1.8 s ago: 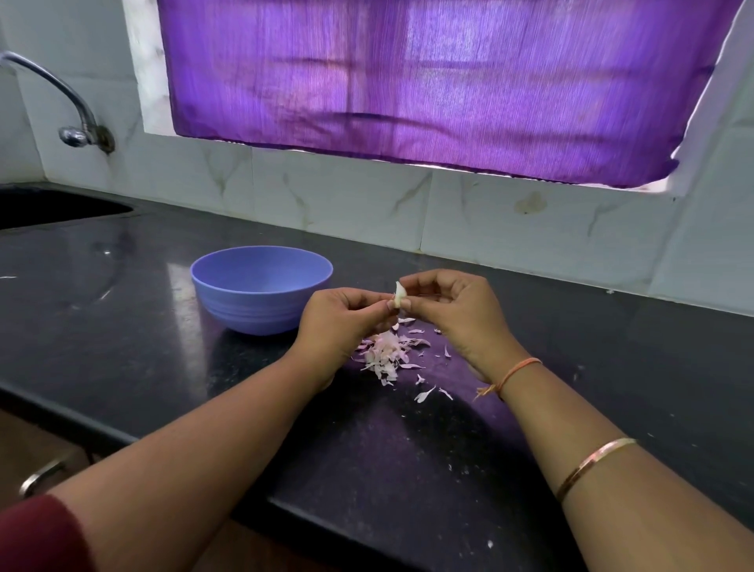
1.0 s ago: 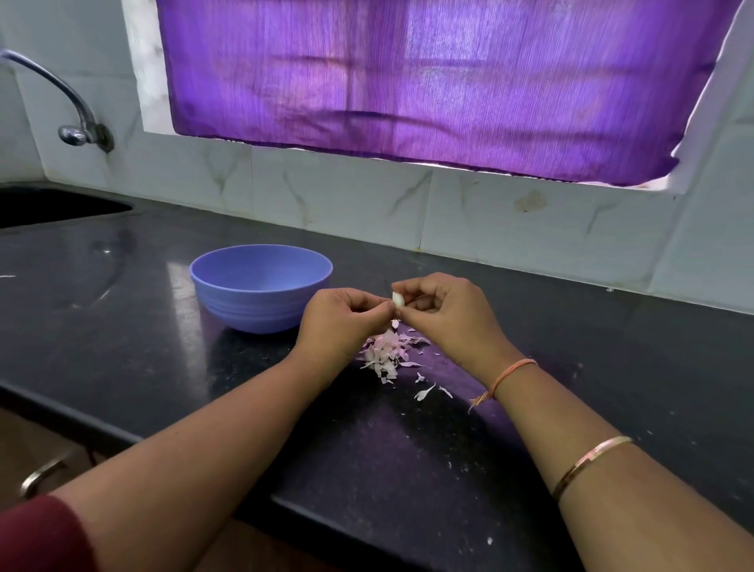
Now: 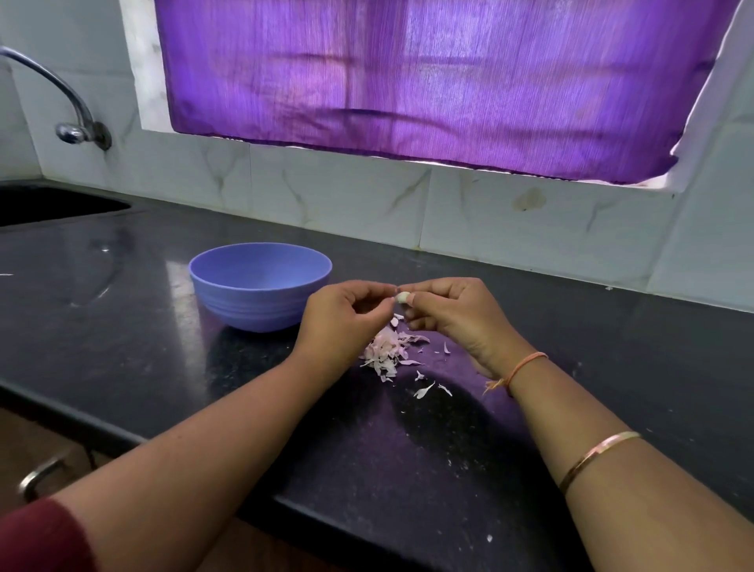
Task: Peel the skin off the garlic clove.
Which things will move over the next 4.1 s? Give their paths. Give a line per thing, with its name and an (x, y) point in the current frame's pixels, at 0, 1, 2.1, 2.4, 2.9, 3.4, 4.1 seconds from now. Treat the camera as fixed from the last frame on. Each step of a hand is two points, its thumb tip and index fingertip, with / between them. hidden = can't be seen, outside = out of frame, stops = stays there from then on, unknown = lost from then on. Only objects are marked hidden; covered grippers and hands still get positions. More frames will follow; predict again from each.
left hand: (390, 299)/(396, 287) (386, 296)/(387, 306) (393, 300)/(401, 298) (392, 300)/(398, 298) (386, 304)/(393, 306) (390, 291)/(386, 313) (396, 301)/(401, 294)
right hand: (404, 298)/(395, 294) (402, 304)/(395, 301) (409, 299)/(404, 292) (401, 305)/(403, 297) (402, 301)/(398, 308) (415, 288)/(409, 299) (407, 309)/(402, 293)

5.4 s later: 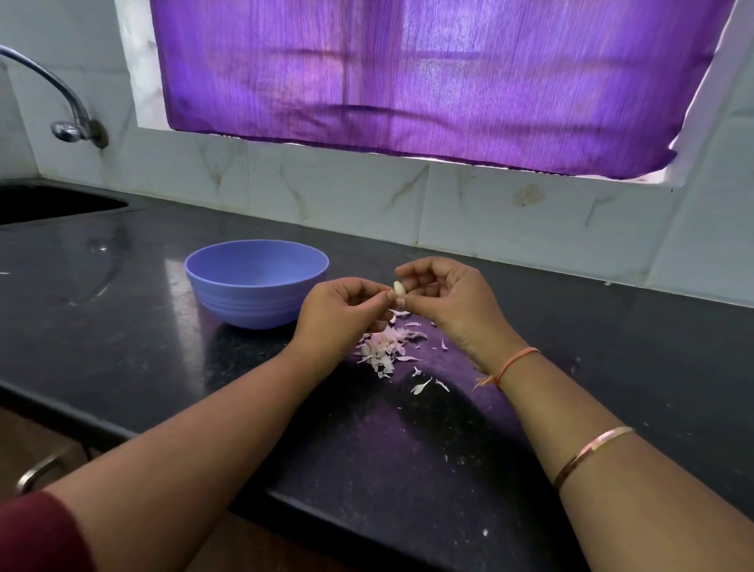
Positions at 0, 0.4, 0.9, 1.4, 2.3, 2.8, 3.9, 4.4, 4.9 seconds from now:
left hand: (391, 292)/(396, 294) (391, 292)/(397, 294) (386, 287)/(394, 292) (384, 290)/(391, 296) (381, 289)/(387, 294) (385, 285)/(374, 300) (391, 293)/(398, 295) (382, 289)/(387, 296) (373, 293)/(391, 287)
right hand: (391, 302)/(393, 276) (390, 293)/(392, 273) (391, 290)/(392, 286) (389, 294)/(391, 291) (386, 294)/(392, 288) (390, 300)/(398, 282) (388, 306)/(389, 291) (399, 300)/(396, 274) (408, 293)/(402, 276)

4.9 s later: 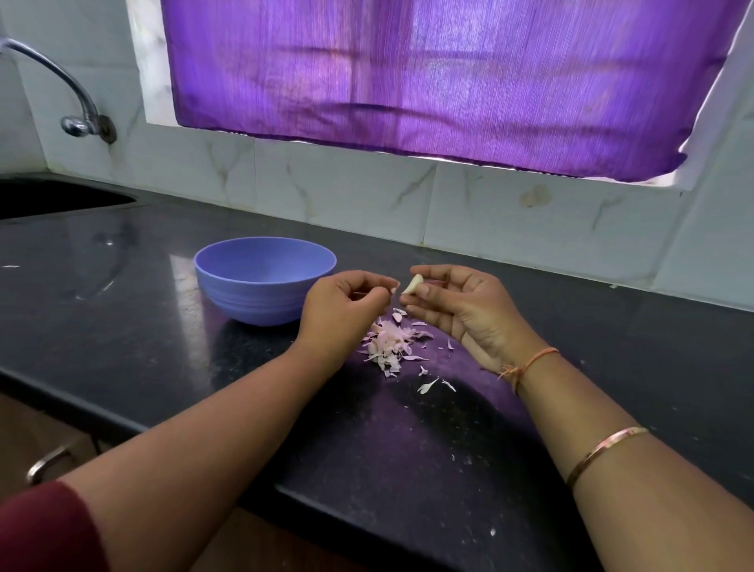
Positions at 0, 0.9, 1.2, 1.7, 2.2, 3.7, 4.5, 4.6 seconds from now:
plump garlic clove: (413, 284) (408, 296) (406, 295) (415, 288) (409, 293) (406, 300) (418, 296) (420, 296)
left hand: (381, 291)/(399, 286) (402, 299)/(405, 301) (400, 293)/(402, 299) (388, 287)/(387, 305) (400, 295)/(406, 295) (395, 295)/(399, 301) (376, 305)/(394, 282) (376, 301)/(395, 297)

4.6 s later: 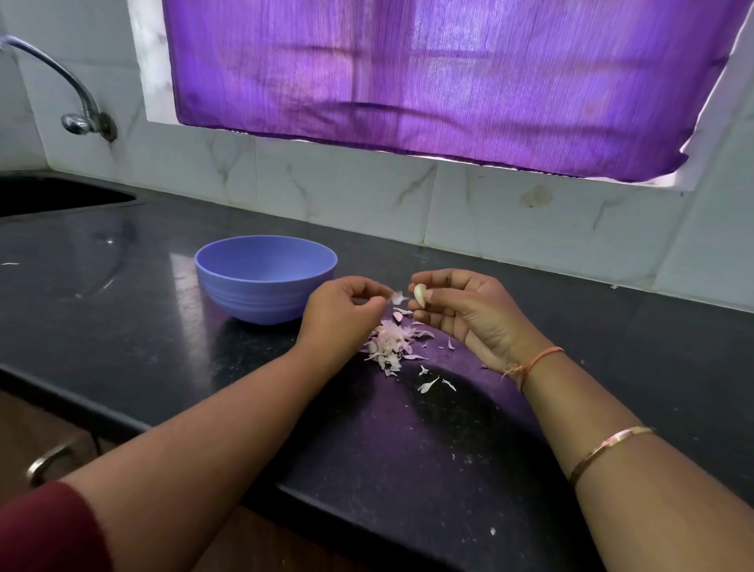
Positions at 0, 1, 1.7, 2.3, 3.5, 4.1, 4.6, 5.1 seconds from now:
plump garlic clove: (421, 295) (315, 247) hidden hidden hidden hidden hidden hidden
small slender garlic clove: (398, 316) (398, 316) (398, 316) (398, 316) (407, 300) hidden hidden (410, 299)
left hand: (377, 300)/(396, 296) (379, 305)/(383, 302) (378, 290)/(381, 294) (386, 290)/(375, 311) (384, 303)/(376, 295) (378, 299)/(382, 291) (375, 293)/(389, 289) (374, 293)/(392, 290)
right hand: (419, 294)/(410, 282) (314, 244)/(319, 242) (403, 293)/(393, 294) (406, 311)/(388, 304) (408, 305)/(410, 296) (434, 304)/(424, 309) (431, 308)/(421, 314) (417, 295)/(411, 298)

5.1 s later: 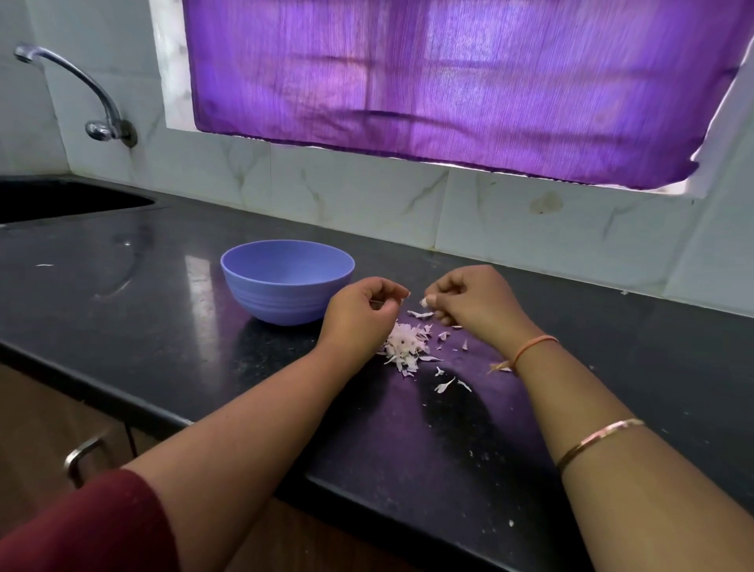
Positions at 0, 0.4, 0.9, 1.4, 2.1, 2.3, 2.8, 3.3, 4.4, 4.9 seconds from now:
left hand: (391, 297)/(408, 294) (415, 300)/(420, 296) (416, 301)/(421, 297) (420, 304)/(426, 303) (408, 294)/(417, 295) (413, 295)/(420, 296) (418, 300)/(425, 297) (419, 300)/(427, 303) (417, 302)/(420, 303) (408, 296)/(416, 302)
right hand: (432, 299)/(426, 302) (435, 296)/(425, 298) (431, 302)/(426, 309) (430, 303)/(428, 306) (423, 305)/(418, 300) (425, 303)/(420, 298) (429, 301)/(424, 297) (425, 301)/(422, 304) (422, 304)/(418, 299) (411, 301)/(407, 283)

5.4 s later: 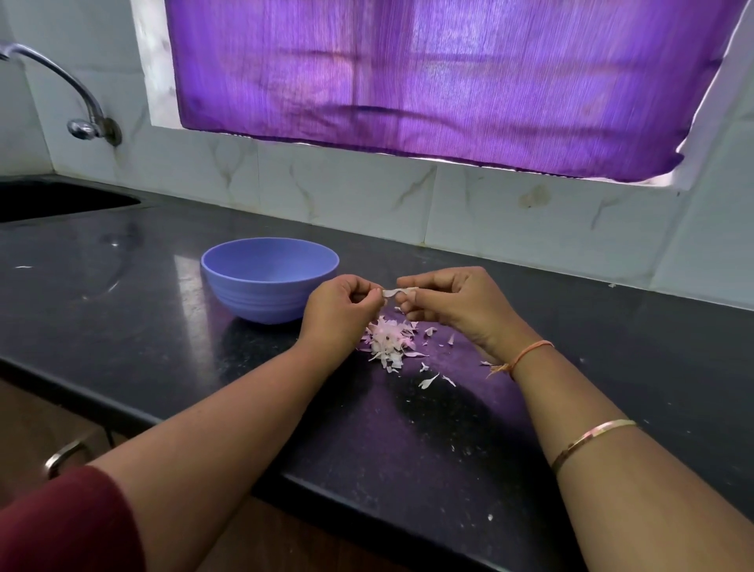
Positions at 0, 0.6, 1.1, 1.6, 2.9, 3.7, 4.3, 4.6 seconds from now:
left hand: (379, 288)/(385, 295) (391, 288)/(391, 295) (400, 296)/(405, 298) (396, 300)/(401, 308) (390, 286)/(399, 296) (394, 290)/(399, 300) (383, 294)/(380, 302) (392, 298)/(376, 305)
right hand: (408, 297)/(400, 284) (412, 296)/(415, 292) (407, 295)/(408, 288) (404, 296)/(402, 289) (403, 294)/(412, 269) (396, 293)/(395, 276) (410, 286)/(410, 275) (412, 280)/(407, 277)

